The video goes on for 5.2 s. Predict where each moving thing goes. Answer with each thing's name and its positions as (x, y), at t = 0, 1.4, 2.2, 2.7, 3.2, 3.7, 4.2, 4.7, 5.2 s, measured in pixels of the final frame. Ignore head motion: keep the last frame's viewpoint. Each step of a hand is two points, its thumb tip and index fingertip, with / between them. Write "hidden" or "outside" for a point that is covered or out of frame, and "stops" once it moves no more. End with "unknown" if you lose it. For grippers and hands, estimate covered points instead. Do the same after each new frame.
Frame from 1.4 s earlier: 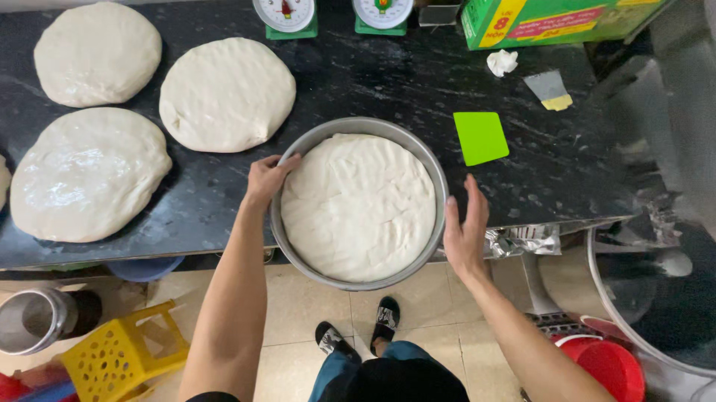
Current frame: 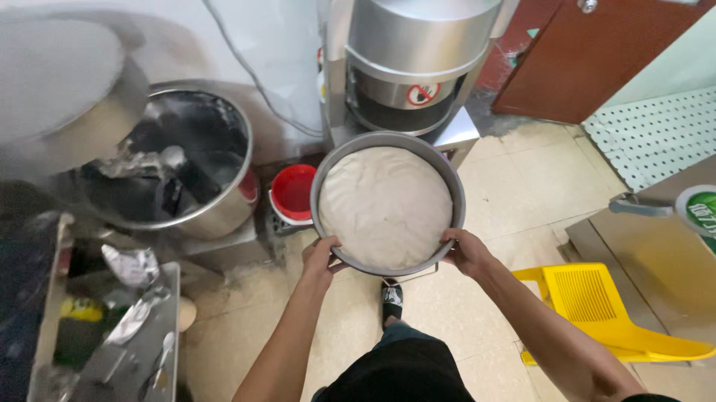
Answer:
round metal pan: (388, 204) (409, 64) stops
left hand: (338, 242)/(338, 241) (341, 114)/(360, 120) (362, 149)/(371, 154) (406, 64)/(418, 65) (369, 64)/(378, 65) (386, 83)/(385, 86) (380, 151)/(384, 165) (363, 170)/(377, 178) (362, 166)/(374, 170)
right hand: (443, 237)/(444, 237) (442, 120)/(432, 121) (402, 195)/(397, 193) (365, 150)/(355, 147) (381, 139)/(372, 136) (392, 123)/(396, 132) (404, 146)/(416, 156) (403, 146)/(414, 156) (407, 146)/(406, 146)

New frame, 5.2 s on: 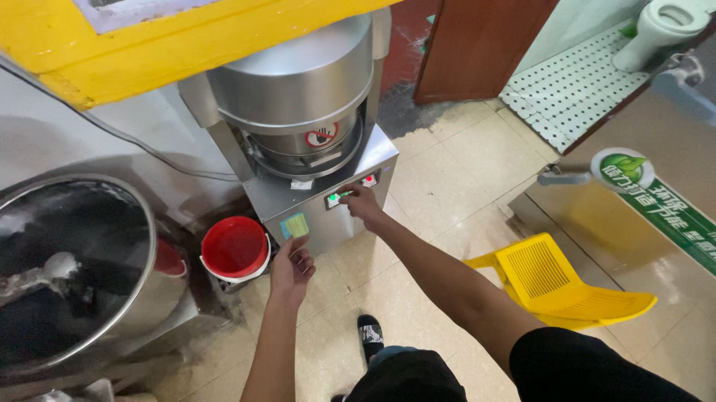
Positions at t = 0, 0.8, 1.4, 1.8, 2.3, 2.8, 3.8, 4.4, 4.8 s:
round metal pan: (305, 152) (314, 155) (313, 149) (346, 192) (287, 381) outside hidden hidden hidden
round slab of white dough: hidden hidden (321, 171) (355, 209) (308, 318) outside hidden hidden hidden
left hand: (292, 240)/(307, 240) (283, 222)/(299, 221) (291, 211)/(299, 213) (282, 217)/(301, 213) outside/(245, 380) outside unknown
right hand: (340, 197)/(339, 195) (358, 156)/(347, 160) (355, 173)/(343, 179) (405, 248)/(407, 248) (379, 289)/(372, 285) outside unknown

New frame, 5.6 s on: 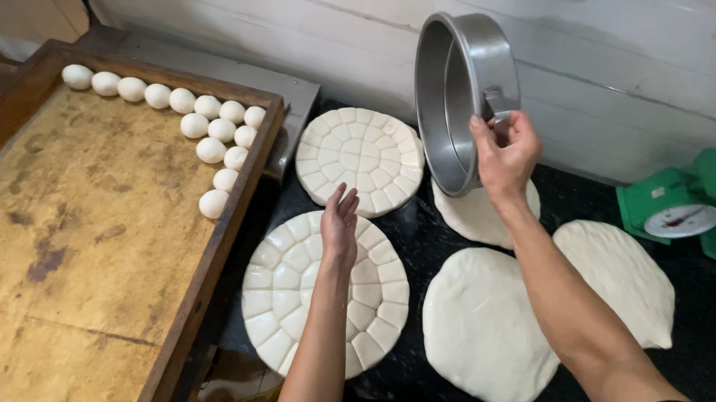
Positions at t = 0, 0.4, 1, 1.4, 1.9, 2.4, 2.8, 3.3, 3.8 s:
round metal pan: (467, 104) (614, 226) outside outside outside stops
round slab of white dough: (489, 324) (489, 324) (489, 324) (489, 324) (470, 314) (472, 319) (471, 309) (463, 320) (648, 387)
left hand: (336, 194)/(343, 183) (502, 231)/(495, 210) (673, 399)/(661, 365) (683, 355)/(664, 327) (425, 247)/(406, 237) (458, 280)/(453, 259) (461, 281)/(455, 254) (446, 303)/(444, 276) outside/(661, 352)
right hand: (474, 122)/(488, 125) outside outside outside (521, 283)/(523, 263) (497, 277)/(488, 259) (504, 286)/(499, 262) (505, 322)/(499, 281) outside/(670, 362)

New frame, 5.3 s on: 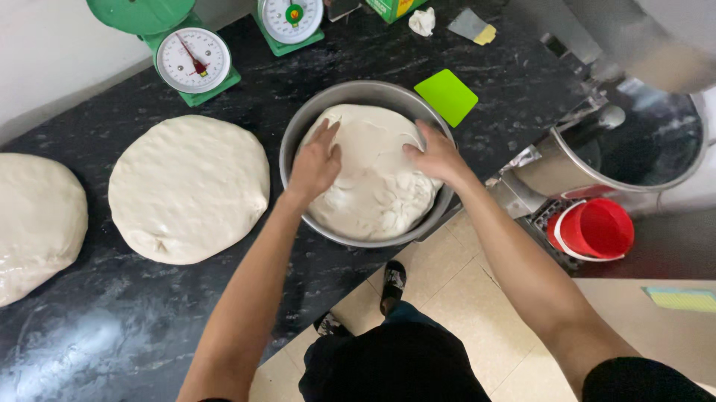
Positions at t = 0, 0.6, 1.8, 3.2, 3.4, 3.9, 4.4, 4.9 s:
round metal pan: (369, 163) (369, 163) (369, 163) (369, 163) (369, 163) (346, 158) (364, 181) (365, 171)
round slab of white dough: (370, 173) (369, 171) (366, 174) (355, 163) (366, 169) (345, 164) (360, 189) (360, 188)
left hand: (339, 153)/(337, 127) (352, 147)/(333, 119) (344, 136)/(326, 112) (360, 165)/(359, 137) (363, 136)/(363, 123) (282, 123)/(293, 108) unknown
right hand: (404, 152)/(416, 126) (379, 138)/(377, 119) (370, 112)/(374, 91) (360, 145)/(377, 115) (369, 140)/(386, 114) (421, 144)/(424, 127) (343, 116)/(327, 105) (371, 139)/(361, 121)

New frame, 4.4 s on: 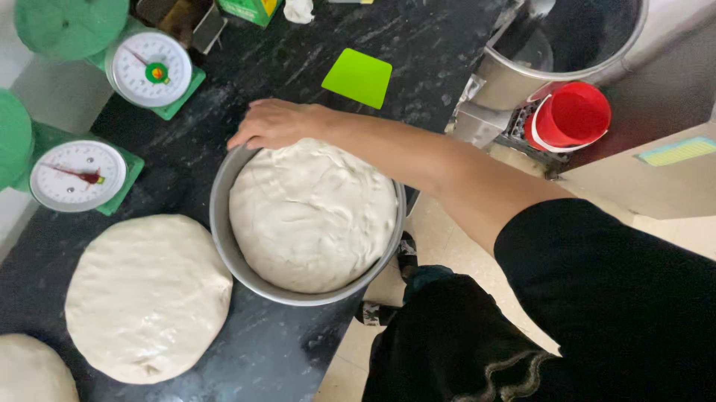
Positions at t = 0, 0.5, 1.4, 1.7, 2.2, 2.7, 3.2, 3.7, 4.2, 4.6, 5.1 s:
round metal pan: (308, 210) (298, 210) (298, 210) (298, 210) (298, 210) (298, 210) (304, 205) (312, 230) (326, 230) stops
round slab of white dough: (312, 214) (312, 213) (322, 211) (319, 206) (322, 202) (317, 199) (316, 202) (327, 225) (328, 224) (340, 230) (339, 226)
right hand: (256, 151)/(234, 149) (296, 158)/(276, 147) (281, 187)/(270, 153) (276, 178)/(264, 147) (274, 202)/(251, 169) (303, 166)/(295, 135) (367, 132)/(362, 114) (274, 146)/(245, 139) (319, 184)/(311, 159) (331, 188)/(333, 152) (343, 187)/(349, 152)

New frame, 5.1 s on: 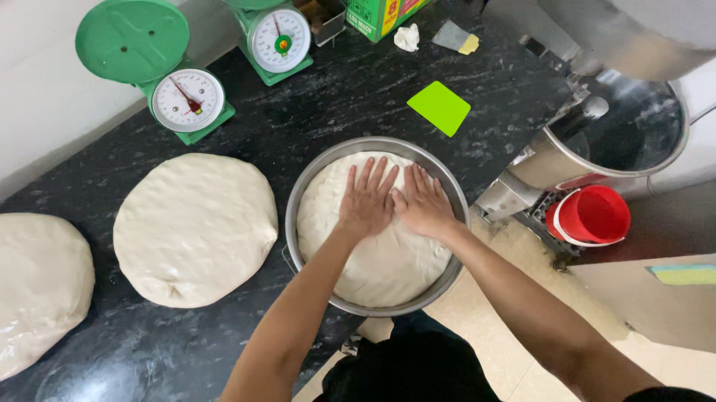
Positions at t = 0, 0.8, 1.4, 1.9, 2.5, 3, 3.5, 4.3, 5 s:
round metal pan: (377, 226) (377, 226) (377, 226) (377, 226) (377, 226) (372, 232) (402, 244) (602, 275) outside
round slab of white dough: (375, 229) (372, 228) (372, 222) (372, 221) (371, 231) (364, 232) (389, 239) (605, 281) outside
left hand: (387, 191)/(389, 162) (337, 207)/(306, 194) (327, 240)/(298, 243) (294, 262)/(291, 246) (278, 268)/(255, 263) (285, 251)/(265, 255) (341, 300)/(325, 307) (548, 305)/(539, 298) outside
right hand: (393, 195)/(408, 167) (329, 199)/(322, 165) (314, 229)/(295, 201) (319, 260)/(286, 244) (341, 299)/(303, 279) (357, 249)/(328, 223) (474, 220)/(476, 198) (653, 338)/(648, 336) outside

